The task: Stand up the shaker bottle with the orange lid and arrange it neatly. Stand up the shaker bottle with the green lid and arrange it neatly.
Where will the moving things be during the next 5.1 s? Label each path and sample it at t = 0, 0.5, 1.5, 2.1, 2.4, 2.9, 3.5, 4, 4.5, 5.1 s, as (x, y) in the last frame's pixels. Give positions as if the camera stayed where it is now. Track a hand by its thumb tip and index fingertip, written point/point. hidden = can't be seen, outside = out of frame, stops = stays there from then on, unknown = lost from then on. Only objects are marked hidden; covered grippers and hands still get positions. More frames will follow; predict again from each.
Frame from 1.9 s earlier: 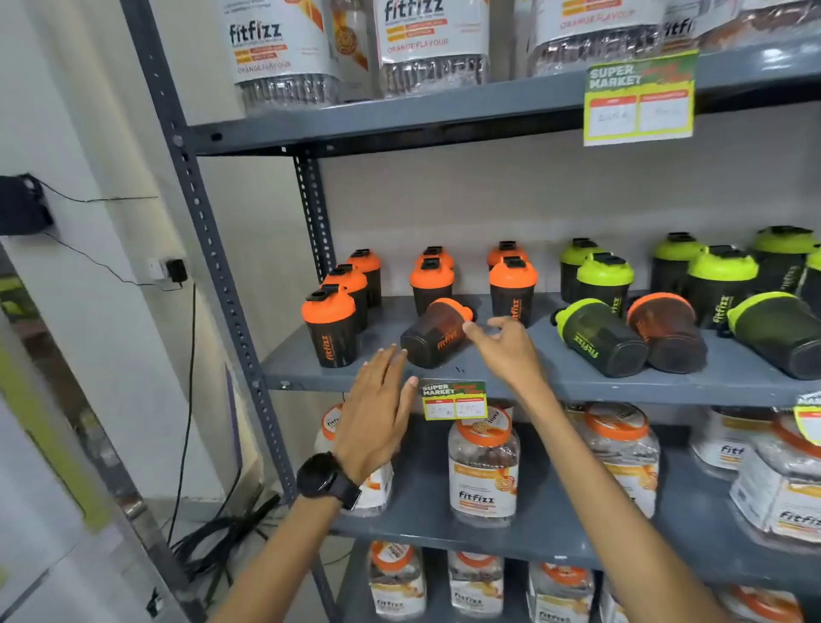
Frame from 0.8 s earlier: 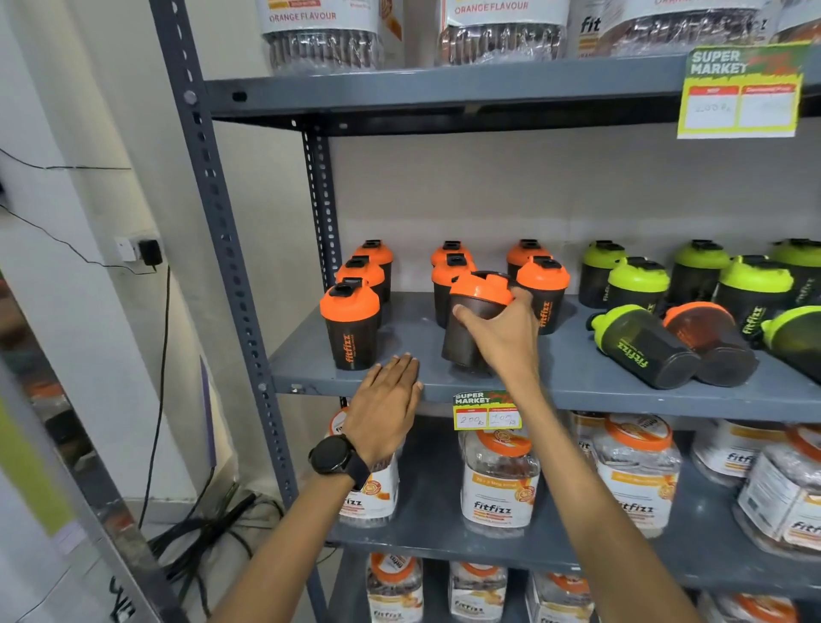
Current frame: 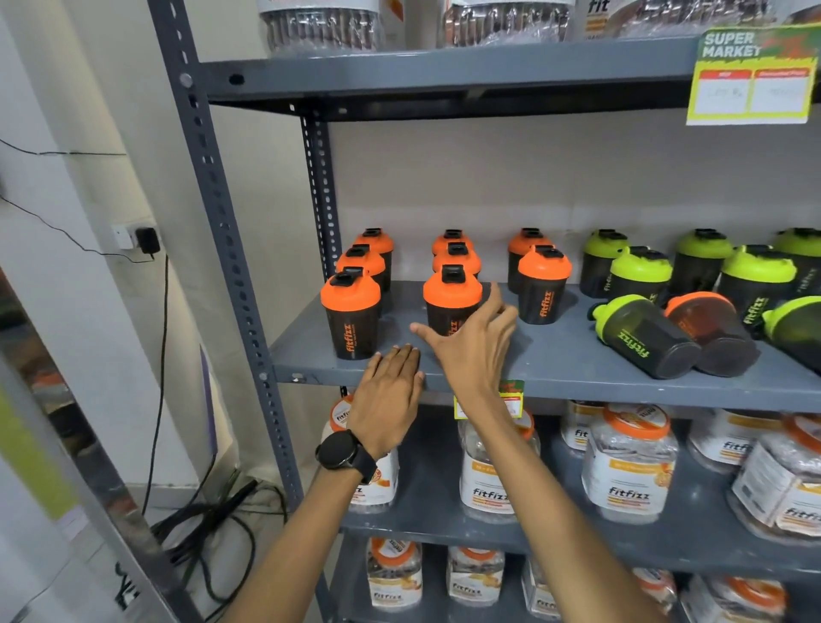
black shaker bottle with green lid: (647, 335) (647, 335) (637, 315) (652, 316) stops
black shaker bottle with orange lid: (713, 333) (713, 333) (713, 333) (713, 333) (713, 333) (710, 334) (747, 343) (565, 313) (555, 315) (555, 315)
left hand: (417, 373)/(414, 349) (513, 391)/(496, 361) (586, 369)/(567, 362) (591, 369)/(572, 362) (591, 371)/(570, 356) (590, 372)/(568, 351) (581, 375)/(561, 365) (517, 375)/(503, 357) (515, 378)/(502, 353) (666, 400)/(641, 375)
right hand: (413, 322)/(494, 289) (579, 335)/(594, 318) (616, 305)/(651, 270) (657, 291)/(699, 267) (736, 271)/(750, 277) (689, 309)/(713, 312) (760, 326)/(761, 287) (577, 318)/(589, 275) (580, 326)/(597, 285) (766, 350)/(751, 355)

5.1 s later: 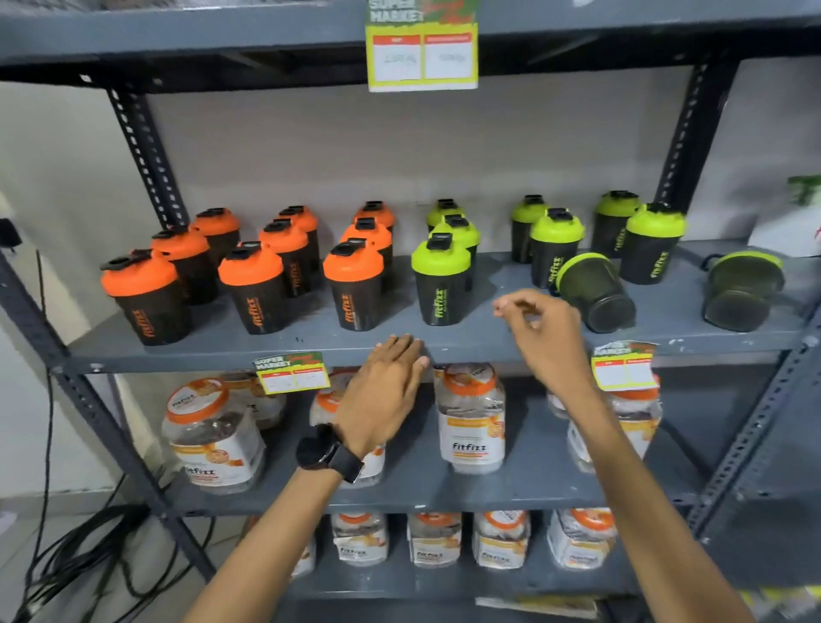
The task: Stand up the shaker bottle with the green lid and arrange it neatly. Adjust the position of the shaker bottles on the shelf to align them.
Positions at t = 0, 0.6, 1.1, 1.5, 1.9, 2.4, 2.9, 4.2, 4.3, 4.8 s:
black shaker bottle with green lid: (595, 292) (603, 291) (602, 276) (585, 272) (585, 275) (585, 275) (585, 275) (594, 271) (596, 270) (586, 268)
black shaker bottle with green lid: (741, 290) (741, 290) (741, 290) (741, 290) (741, 290) (731, 292) (724, 276) (693, 275) (693, 274) (686, 270)
left hand: (422, 358)/(419, 337) (535, 330)/(524, 330) (539, 327)/(528, 327) (539, 326)/(528, 326) (551, 325)/(538, 327) (559, 326)/(548, 329) (557, 325)/(547, 328) (619, 293)/(538, 275) (641, 289)/(545, 281) (612, 286)/(556, 279)
right hand: (503, 305)/(493, 310) (572, 265)/(594, 273) (569, 265)/(634, 240) (547, 276)/(617, 252) (671, 257)/(694, 253) (723, 263)/(798, 260) (708, 264)/(769, 250) (688, 292)/(745, 260) (674, 293)/(737, 261) (670, 293)/(718, 272)

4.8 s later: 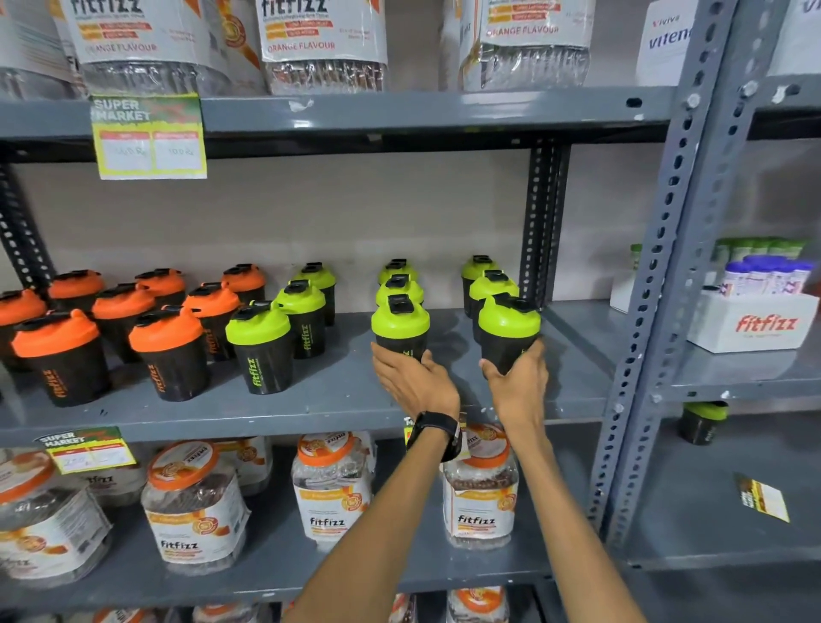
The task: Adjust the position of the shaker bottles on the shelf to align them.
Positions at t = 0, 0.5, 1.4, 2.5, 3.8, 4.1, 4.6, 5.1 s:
black shaker bottle with green lid: (262, 348) (262, 348) (262, 348) (262, 348) (282, 350) stops
black shaker bottle with green lid: (400, 335) (403, 337) (401, 338) (416, 345) stops
left hand: (425, 353)/(371, 346) (424, 364)/(381, 346) (423, 362)/(378, 349) (261, 402)/(240, 373) (193, 377)/(149, 353) (194, 380)/(143, 357) stops
right hand: (483, 360)/(528, 339) (480, 362)/(534, 342) (477, 363)/(529, 345) (326, 392)/(338, 377) (257, 377)/(302, 340) stops

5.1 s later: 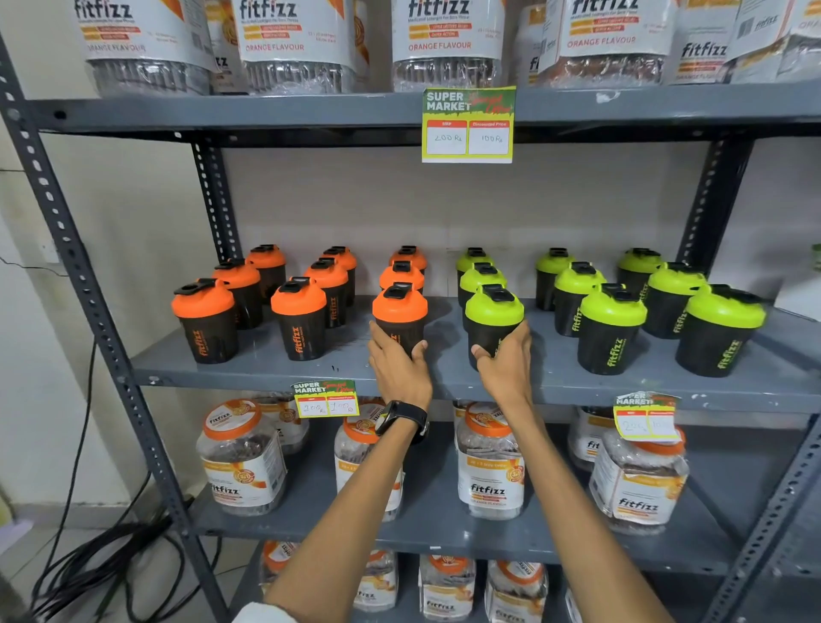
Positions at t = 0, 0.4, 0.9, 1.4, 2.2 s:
black shaker bottle with orange lid: (207, 321) (207, 321) (207, 321) (224, 315) (228, 317)
left hand: (422, 342)/(374, 322) (433, 343)/(364, 321) (286, 384)/(257, 358) (224, 337)/(159, 323) (223, 340)/(183, 321)
right hand: (477, 349)/(512, 319) (469, 355)/(530, 327) (372, 378)/(376, 357) (266, 328)/(328, 307) (278, 336)/(321, 314)

